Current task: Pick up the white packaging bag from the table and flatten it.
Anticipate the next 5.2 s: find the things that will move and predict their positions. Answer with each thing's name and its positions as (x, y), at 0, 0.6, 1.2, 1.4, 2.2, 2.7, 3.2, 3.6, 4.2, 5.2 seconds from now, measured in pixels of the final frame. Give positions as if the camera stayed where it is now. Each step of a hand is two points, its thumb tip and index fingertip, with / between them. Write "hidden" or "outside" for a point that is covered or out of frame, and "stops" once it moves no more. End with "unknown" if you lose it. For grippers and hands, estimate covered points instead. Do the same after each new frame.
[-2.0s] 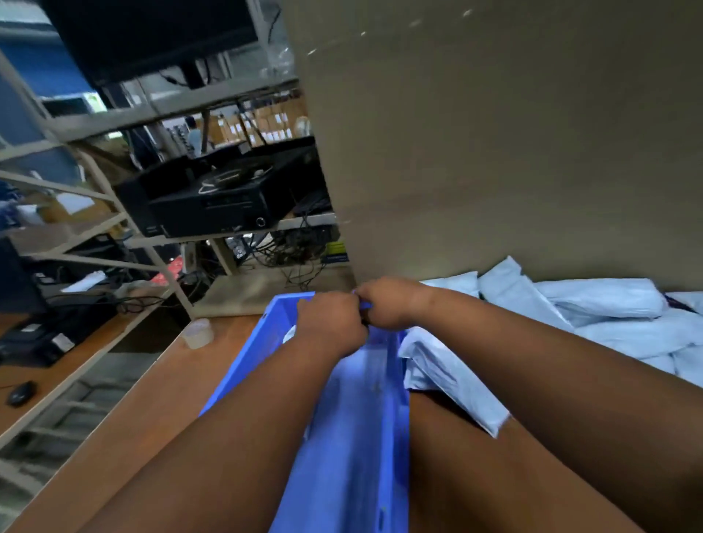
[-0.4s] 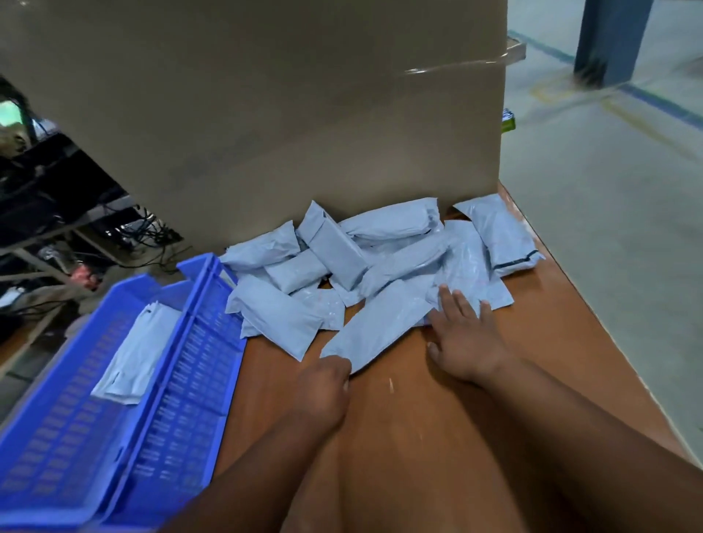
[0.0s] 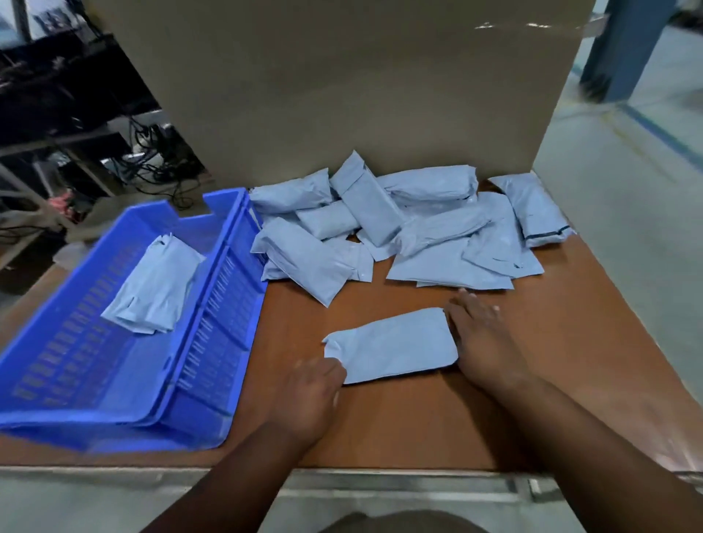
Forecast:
white packaging bag: (392, 345) (355, 398) (361, 396) (359, 397) (394, 387) (394, 388) (393, 390) (403, 387) (396, 387) (400, 392)
left hand: (327, 382)/(330, 390) (312, 436)/(315, 412) (378, 401)/(379, 363) (379, 401)/(380, 362) (387, 395)/(384, 362) (374, 393)/(373, 355) (359, 423)/(354, 378) (354, 438)/(342, 377) (387, 430)/(375, 368) (415, 398)/(402, 347)
right hand: (456, 341)/(445, 311) (457, 407)/(452, 378) (387, 401)/(388, 361) (388, 402)/(390, 360) (397, 381)/(392, 359) (383, 383)/(384, 350) (368, 394)/(381, 356) (362, 434)/(370, 382) (402, 427)/(408, 369) (419, 398)/(415, 350)

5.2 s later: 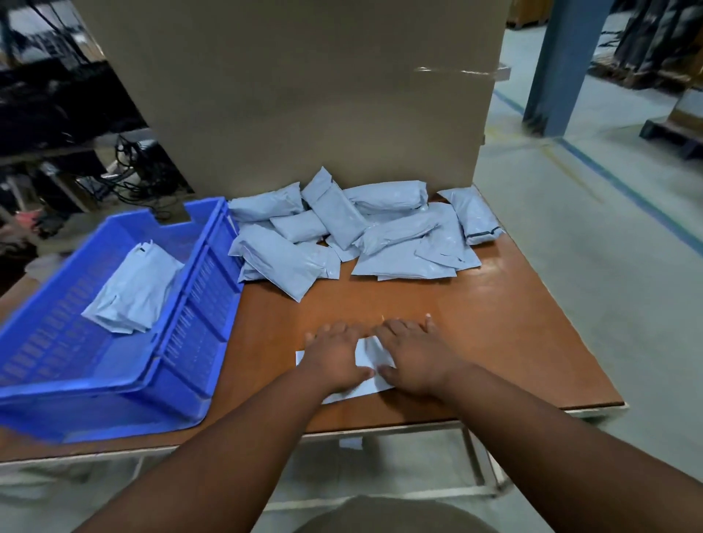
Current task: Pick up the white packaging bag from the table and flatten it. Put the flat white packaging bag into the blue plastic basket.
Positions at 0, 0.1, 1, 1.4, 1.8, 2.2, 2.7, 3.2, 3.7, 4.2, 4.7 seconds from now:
white packaging bag: (364, 368) (363, 369) (190, 245) (133, 282) (154, 283) (155, 288) (146, 285) stops
white packaging bag: (399, 263) (399, 263) (399, 263) (399, 263) (399, 263) (399, 263) (399, 263) (399, 263) (400, 261) (386, 306) (364, 352)
left hand: (375, 368)/(364, 328) (376, 368)/(362, 332) (163, 243)/(156, 250) (106, 287)/(84, 293) (118, 294)/(119, 282) (113, 286)/(116, 280) (188, 226)/(181, 218) (363, 260)/(356, 243) (363, 278)/(373, 278) (348, 334)/(350, 335) (334, 389)/(327, 376)
right hand: (377, 365)/(374, 328) (375, 364)/(368, 325) (217, 198)/(210, 193) (153, 235)/(149, 235) (155, 250)/(154, 251) (146, 246)/(141, 242) (210, 221)/(208, 214) (392, 248)/(391, 234) (434, 277)/(426, 267) (419, 320)/(416, 318) (382, 376)/(382, 363)

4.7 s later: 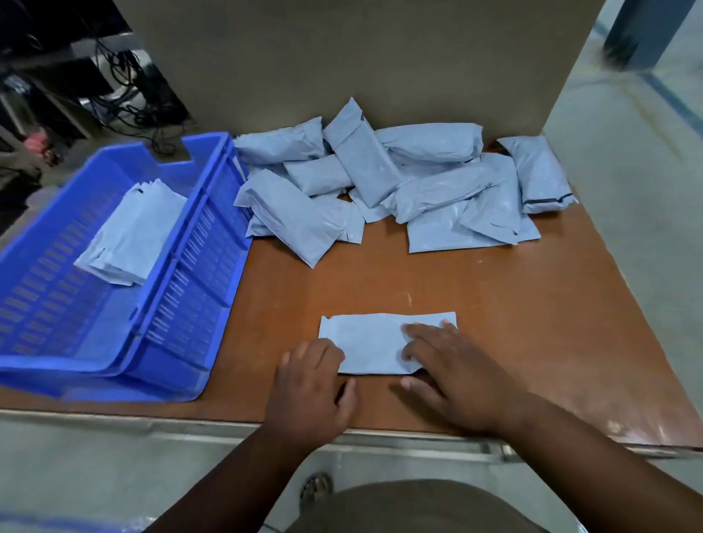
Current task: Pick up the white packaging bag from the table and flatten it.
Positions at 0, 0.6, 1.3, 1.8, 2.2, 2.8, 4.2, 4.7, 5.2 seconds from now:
white packaging bag: (384, 342) (389, 345) (390, 343) (395, 347) (394, 345) (384, 345) (365, 341) (273, 226) (113, 191)
left hand: (346, 381)/(339, 365) (396, 345)/(394, 309) (392, 339)/(389, 301) (353, 353)/(351, 315) (352, 350)/(349, 312) (359, 388)/(359, 338) (390, 340)/(387, 306) (263, 224)/(245, 193) (59, 218)/(24, 213)
right hand: (404, 377)/(405, 358) (410, 344)/(416, 309) (408, 340)/(410, 301) (365, 348)/(368, 314) (363, 347)/(366, 312) (383, 393)/(381, 344) (392, 328)/(388, 283) (275, 175)/(274, 174) (113, 125)/(122, 120)

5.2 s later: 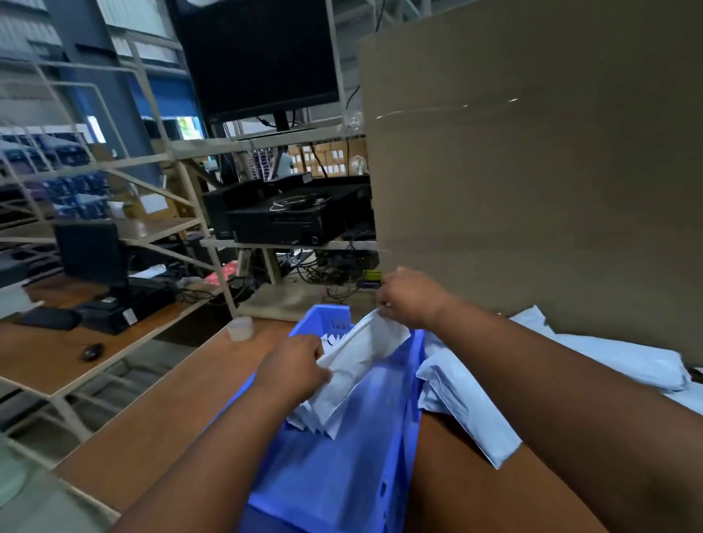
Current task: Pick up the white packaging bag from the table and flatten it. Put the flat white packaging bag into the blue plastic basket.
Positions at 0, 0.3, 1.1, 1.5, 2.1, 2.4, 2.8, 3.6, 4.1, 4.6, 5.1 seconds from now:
white packaging bag: (357, 354) (347, 378) (341, 393) (337, 380) stops
white packaging bag with black stripe: outside outside outside outside outside outside outside (693, 513) outside outside outside
glossy white packaging bag: (659, 466) (659, 466) (659, 466) (659, 466) (659, 466) (659, 466) (683, 458) (602, 481) (458, 494) (557, 444) (591, 460)
crumpled white packaging bag: (645, 413) (645, 413) (645, 413) (645, 413) (645, 413) (645, 413) (645, 413) (630, 442) (553, 453) (677, 454) outside
left hand: (327, 371)/(311, 364) (324, 397)/(310, 391) (331, 368)/(325, 362) (421, 354)/(421, 339) (663, 500)/(647, 467) outside/(693, 480) outside outside/(600, 461) outside/(522, 504) outside/(603, 469) outside
right hand: (382, 309)/(384, 305) (365, 327)/(366, 322) (350, 363)/(345, 357) (426, 342)/(421, 342) outside outside outside outside outside outside outside

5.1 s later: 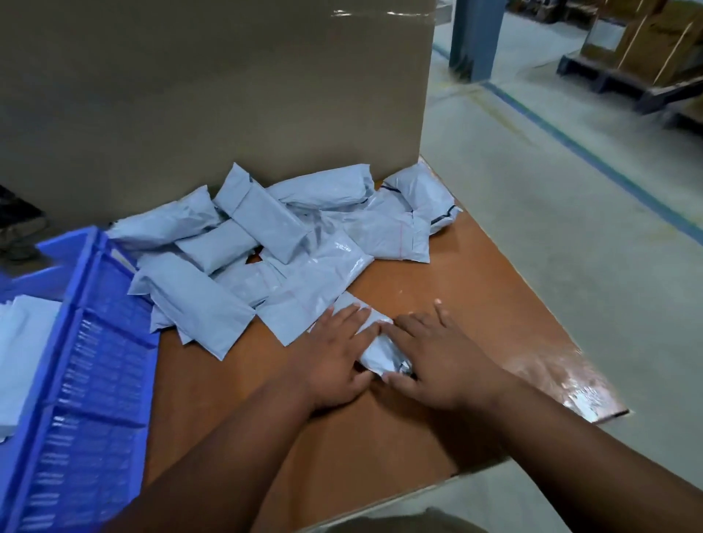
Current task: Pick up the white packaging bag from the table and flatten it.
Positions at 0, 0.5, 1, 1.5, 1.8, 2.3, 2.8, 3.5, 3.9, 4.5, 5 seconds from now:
white packaging bag with black stripe: (376, 341) (309, 422) (290, 428) (318, 416) (319, 418) (305, 420) (321, 416) (320, 415) (317, 413) (324, 414) (319, 421)
left hand: (374, 371)/(378, 320) (281, 463)/(269, 412) (254, 440)/(243, 385) (264, 425)/(254, 382) (262, 427)/(255, 383) (280, 427)/(267, 380) (319, 410)/(305, 376) (316, 456)/(317, 401) (313, 472)/(318, 425) (277, 474)/(257, 417) (268, 464)/(262, 411)
right hand: (388, 373)/(386, 325) (345, 430)/(323, 386) (302, 409)/(298, 367) (276, 430)/(281, 388) (281, 429)/(282, 388) (300, 420)/(304, 379) (332, 400)/(332, 359) (348, 433)/(338, 384) (357, 451)/(352, 402) (277, 475)/(271, 412) (271, 469)/(262, 412)

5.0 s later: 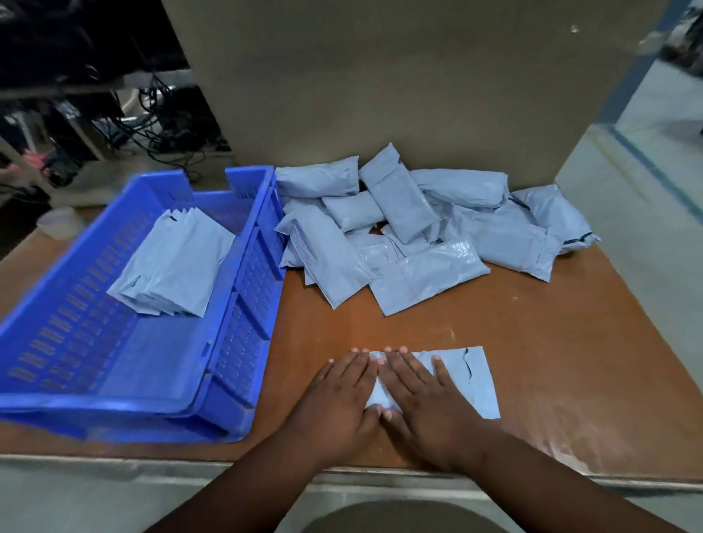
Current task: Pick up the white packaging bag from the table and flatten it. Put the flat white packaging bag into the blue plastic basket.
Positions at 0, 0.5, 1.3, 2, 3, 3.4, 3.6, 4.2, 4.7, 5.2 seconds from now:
white packaging bag with black stripe: (423, 385) (413, 370) (244, 234) (204, 261) (184, 260) stops
glossy white packaging bag: (428, 276) (428, 276) (428, 276) (428, 276) (428, 276) (435, 288) (461, 315) (465, 362) (446, 369) (446, 364)
left hand: (379, 402)/(375, 358) (399, 375)/(384, 339) (207, 257)/(172, 258) (190, 268)/(172, 262) (287, 220)/(278, 217) (400, 312)/(392, 294) (427, 345)/(415, 309) (461, 366)/(459, 332) (468, 369)/(464, 333) (464, 367)/(457, 329)
right hand: (385, 405)/(381, 357) (416, 373)/(405, 325) (265, 169)/(263, 166) (223, 223)/(228, 211) (349, 242)/(352, 226) (423, 304)/(420, 273) (432, 342)/(433, 310) (488, 350)/(483, 331) (478, 363)/(477, 326) (473, 358)/(473, 324)

